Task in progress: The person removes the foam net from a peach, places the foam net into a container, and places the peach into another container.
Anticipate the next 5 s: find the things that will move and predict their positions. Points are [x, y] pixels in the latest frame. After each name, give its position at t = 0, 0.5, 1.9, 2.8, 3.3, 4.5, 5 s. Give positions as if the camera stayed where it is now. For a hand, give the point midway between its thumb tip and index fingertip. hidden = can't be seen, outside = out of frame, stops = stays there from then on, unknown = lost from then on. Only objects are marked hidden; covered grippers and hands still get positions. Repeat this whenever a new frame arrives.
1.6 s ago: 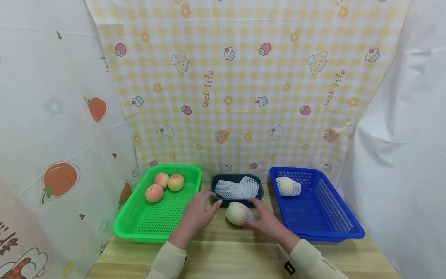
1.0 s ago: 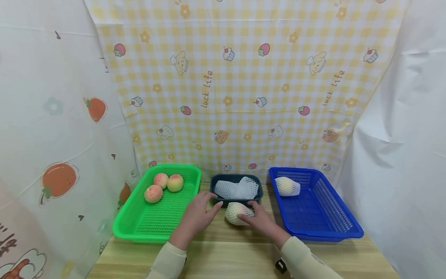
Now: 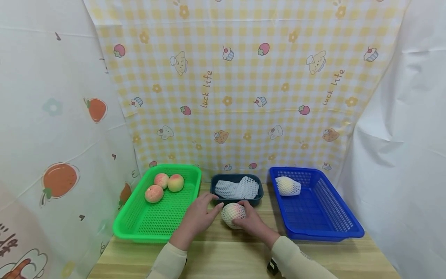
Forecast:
pink and cream peach: [233, 215] [238, 207] [238, 209] [232, 209] [229, 209] [223, 208] [225, 207]
white foam net: [235, 215] [240, 207] [239, 211] [239, 210] [239, 209] [248, 202] [246, 192]
left hand: [218, 203] [215, 203] [230, 212] [229, 212] [227, 211] [225, 208] [225, 207]
right hand: [232, 213] [239, 207] [236, 213] [233, 213] [236, 212] [250, 201] [248, 188]

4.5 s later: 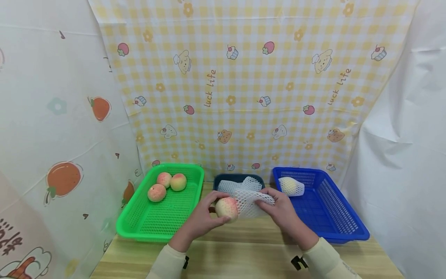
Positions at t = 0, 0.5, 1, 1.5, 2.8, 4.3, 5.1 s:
white foam net: [251, 203] [249, 193] [239, 176] [229, 170] [229, 188] [237, 186] [237, 186]
right hand: [253, 202] [251, 188] [240, 172] [229, 168] [232, 194] [237, 187] [246, 206]

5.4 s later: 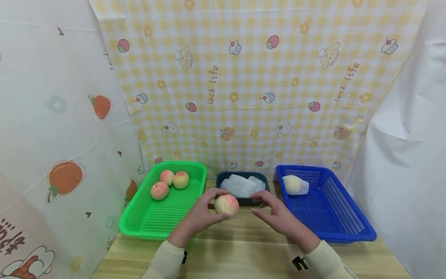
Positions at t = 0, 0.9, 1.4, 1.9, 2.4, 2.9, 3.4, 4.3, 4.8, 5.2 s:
pink and cream peach: [226, 205] [197, 190] [182, 183] [179, 182] [177, 189] stops
left hand: [227, 205] [199, 190] [183, 183] [178, 182] [177, 188] [178, 191] [178, 187] [223, 193] [246, 200] [269, 208]
right hand: [249, 205] [249, 210] [252, 211] [251, 212] [251, 215] [251, 216] [251, 217] [263, 214] [288, 206] [298, 205]

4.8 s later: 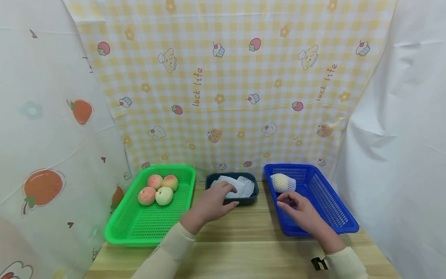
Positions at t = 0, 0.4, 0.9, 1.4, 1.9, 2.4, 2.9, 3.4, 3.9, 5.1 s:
left hand: [235, 200] [257, 207] [281, 212] [292, 214] stops
right hand: [276, 204] [285, 203] [290, 202] [289, 203] [289, 204] [286, 187] [281, 184] [276, 182] [274, 183] [277, 179]

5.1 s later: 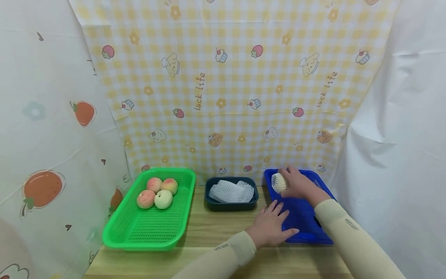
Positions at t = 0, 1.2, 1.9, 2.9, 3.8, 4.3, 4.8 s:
pale yellow peach: [280, 182] [260, 199] [241, 205] [230, 228] stops
white foam net: [279, 182] [258, 199] [239, 205] [228, 228] [228, 226] [228, 225] [233, 225]
left hand: [292, 222] [233, 206] [221, 201] [219, 201] stops
right hand: [277, 184] [254, 200] [236, 207] [224, 230] [224, 228] [225, 224] [238, 213]

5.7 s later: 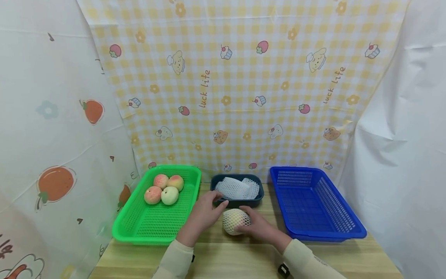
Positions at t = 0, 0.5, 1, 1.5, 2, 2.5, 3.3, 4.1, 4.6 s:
pale yellow peach: [234, 222] [232, 222] [236, 214] [242, 209] [243, 209] [242, 210] [239, 210] [232, 208] [230, 208]
white foam net: [236, 222] [234, 222] [238, 214] [243, 209] [244, 209] [243, 210] [242, 210] [239, 207] [239, 208]
left hand: [223, 201] [223, 201] [220, 200] [218, 205] [228, 211] [231, 213] [233, 213] [227, 209] [227, 209]
right hand: [235, 218] [232, 221] [235, 214] [241, 209] [241, 208] [240, 211] stops

